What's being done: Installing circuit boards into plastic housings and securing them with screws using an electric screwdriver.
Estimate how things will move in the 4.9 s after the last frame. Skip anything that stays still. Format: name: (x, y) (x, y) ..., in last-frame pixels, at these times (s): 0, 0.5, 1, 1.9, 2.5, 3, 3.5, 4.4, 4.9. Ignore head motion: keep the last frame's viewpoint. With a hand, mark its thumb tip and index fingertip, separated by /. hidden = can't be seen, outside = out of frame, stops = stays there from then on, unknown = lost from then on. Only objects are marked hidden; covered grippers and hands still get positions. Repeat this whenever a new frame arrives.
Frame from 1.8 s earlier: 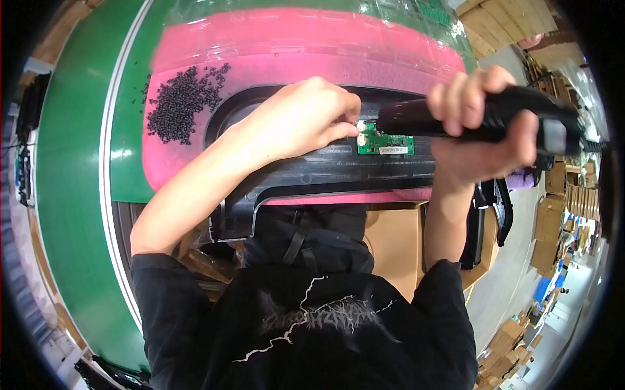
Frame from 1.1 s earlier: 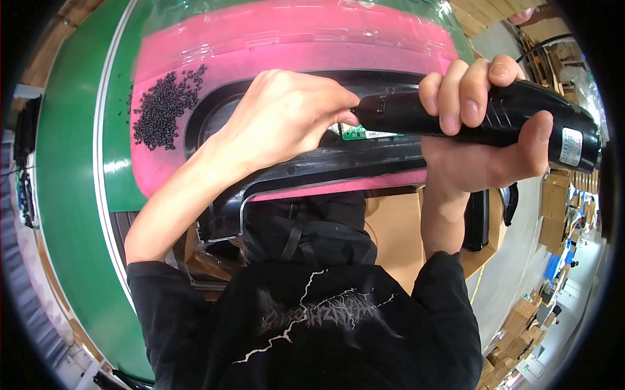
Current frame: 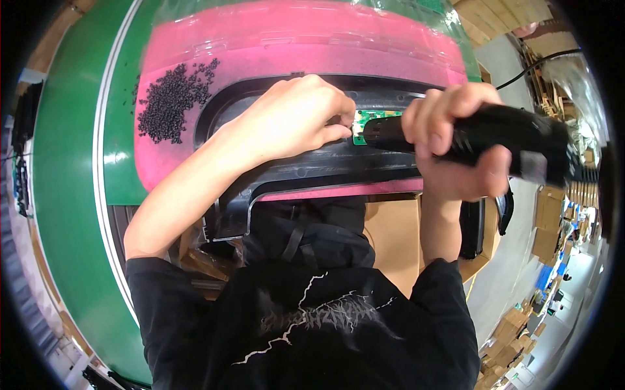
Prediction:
black electric screwdriver: (469, 136) (509, 156) (502, 129) (448, 62) (437, 58) stops
black plastic housing: (330, 154) (330, 154) (330, 154) (343, 142) (31, 163) (34, 207) (84, 316) stops
green circuit board: (373, 123) (373, 123) (373, 123) (358, 129) hidden hidden hidden hidden hidden
black plastic housing: hidden hidden hidden (534, 208) (501, 186) (498, 187) (553, 237) (377, 39) (356, 130)
large open cardboard box: (415, 239) (415, 239) (415, 239) (415, 239) (415, 239) (415, 239) (415, 239) (462, 246) (450, 237)
left hand: (343, 128)/(341, 118) (371, 153)/(382, 101) (339, 83)/(333, 60) (263, 99)/(263, 86) (40, 217)/(43, 214) (32, 241)/(37, 233) (53, 173)/(71, 130) (153, 139)/(154, 100) (174, 187)/(172, 134)
right hand: (516, 170)/(458, 101) (561, 200)/(529, 129) (507, 124)/(491, 103) (494, 70)/(486, 69) (495, 172)/(501, 179) (483, 169)/(488, 173) (579, 252)/(577, 255) (394, 241)/(412, 233) (484, 215)/(482, 213)

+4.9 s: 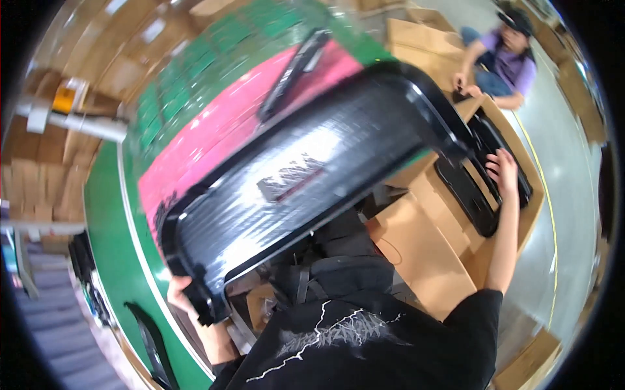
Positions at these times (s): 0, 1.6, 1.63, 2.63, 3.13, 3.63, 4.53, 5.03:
black electric screwdriver: (293, 75) (293, 75) (293, 75) (293, 75) (293, 75) (293, 75) (254, 91) (225, 156)
black plastic housing: (298, 175) (292, 192) (292, 190) (310, 197) stops
green circuit board: hidden hidden hidden (289, 183) (299, 174) (299, 175) (292, 176) (292, 176)
left hand: (186, 279)/(176, 250) (202, 266)/(189, 264) (202, 266)/(189, 265) (240, 229)/(230, 190) (263, 209)/(249, 182) (265, 212)/(251, 179) (236, 188)/(226, 170) (245, 218)/(239, 203)
right hand: (499, 150)/(499, 148) (248, 17)/(232, 5) (242, 21)/(225, 4) (302, 203)/(285, 160) (315, 178)/(296, 147) (312, 174)/(293, 139) (257, 5)/(219, 45) (225, 62)/(190, 108)

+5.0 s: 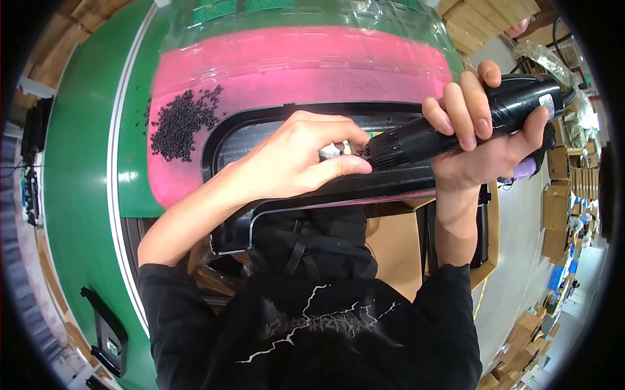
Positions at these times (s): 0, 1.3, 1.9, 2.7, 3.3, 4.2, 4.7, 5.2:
black electric screwdriver: (464, 122) (458, 119) (440, 98) (395, 113) (378, 108) (356, 71) (392, 117) (400, 133)
left hand: (357, 168)/(359, 149) (329, 144)/(328, 136) (328, 154)/(323, 148) (330, 141)/(328, 131) (315, 111)/(319, 104) (316, 130)/(313, 125) (328, 138)/(331, 129) (326, 143)/(333, 132)
right hand: (549, 114)/(492, 76) (520, 149)/(472, 96) (473, 97)/(432, 81) (545, 150)/(488, 90) (523, 145)/(443, 77) (391, 76)/(346, 65) (540, 191)/(484, 105) (538, 222)/(489, 125)

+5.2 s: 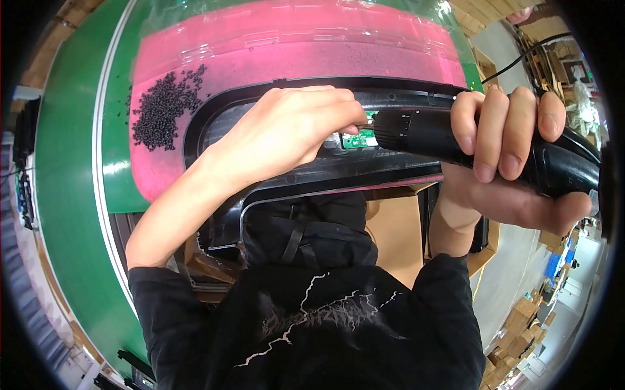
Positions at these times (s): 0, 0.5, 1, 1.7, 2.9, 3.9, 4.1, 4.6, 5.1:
black electric screwdriver: (488, 143) (489, 145) (465, 126) (455, 108) (516, 152) (500, 130) (498, 117) (417, 47) (433, 46)
black plastic housing: (332, 156) (332, 156) (332, 156) (332, 156) (332, 156) (332, 156) (332, 156) (319, 125) (48, 69)
green circuit board: (365, 133) (365, 133) (365, 133) (365, 133) (365, 133) (365, 133) (365, 133) (322, 126) hidden
left hand: (342, 128)/(352, 115) (348, 130)/(353, 120) (345, 110)/(319, 110) (331, 131)/(330, 119) (359, 176)/(357, 94) (320, 102)/(327, 83) (307, 94)/(315, 59) (223, 104)/(228, 87) (45, 196)/(31, 198)
right hand: (578, 246)/(551, 135) (577, 239)/(549, 133) (516, 153)/(436, 95) (431, 160)/(385, 92) (563, 207)/(520, 119) (504, 138)/(471, 93) (518, 133)/(466, 91) (506, 84)/(504, 70) (465, 213)/(471, 219)

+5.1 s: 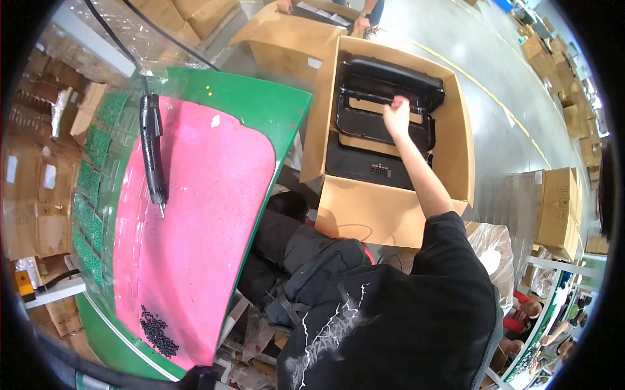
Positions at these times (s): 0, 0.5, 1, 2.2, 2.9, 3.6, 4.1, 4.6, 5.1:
black plastic housing: (107, 377) hidden hidden outside stops
black plastic housing: (371, 166) (372, 165) (375, 169) (356, 176) (244, 193) (220, 243) (203, 247) (204, 255) (214, 262)
large open cardboard box: (391, 141) (391, 141) (391, 141) (391, 141) (391, 141) (381, 178) (264, 263) stops
left hand: outside outside outside (189, 342)/(183, 341) (207, 294)/(183, 278) (197, 333)/(193, 335) (192, 338)/(162, 332) (189, 335)/(168, 335) (177, 340)/(151, 337)
right hand: (385, 106)/(395, 100) (365, 166)/(375, 152) (369, 175)/(375, 151) (370, 152)/(372, 152) (295, 149)/(296, 150) (348, 222)/(331, 215) (304, 271)/(287, 262) (110, 232)/(91, 230) (106, 303)/(77, 275)

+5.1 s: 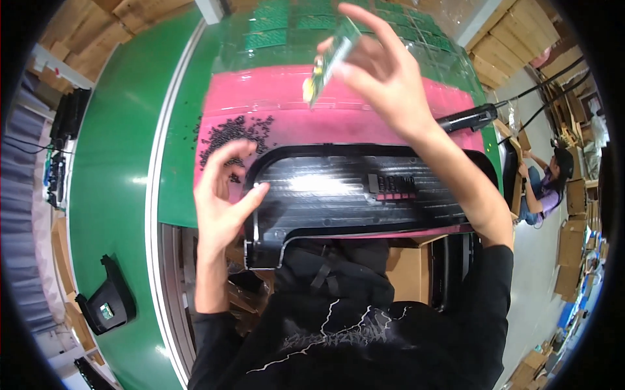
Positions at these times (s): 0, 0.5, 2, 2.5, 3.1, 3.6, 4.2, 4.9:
black electric screwdriver: (461, 121) (461, 121) (461, 121) (454, 89) (425, 123) (432, 136) (428, 147) (436, 157)
green circuit board: (330, 60) (393, 153) (380, 171) (374, 174) stops
left hand: (268, 190)/(252, 146) (355, 173)/(361, 134) (355, 183)/(362, 143) (357, 162)/(358, 141) (347, 155)/(350, 141) (342, 147)/(348, 139) (339, 133)/(346, 130) (347, 160)/(354, 156)
right hand: (335, 69)/(349, 9) (421, 173)/(428, 132) (488, 110)/(489, 107) (473, 64)/(451, 60) (492, 109)/(441, 79) (510, 137)/(453, 89) (507, 171)/(457, 103) (503, 216)/(462, 116)

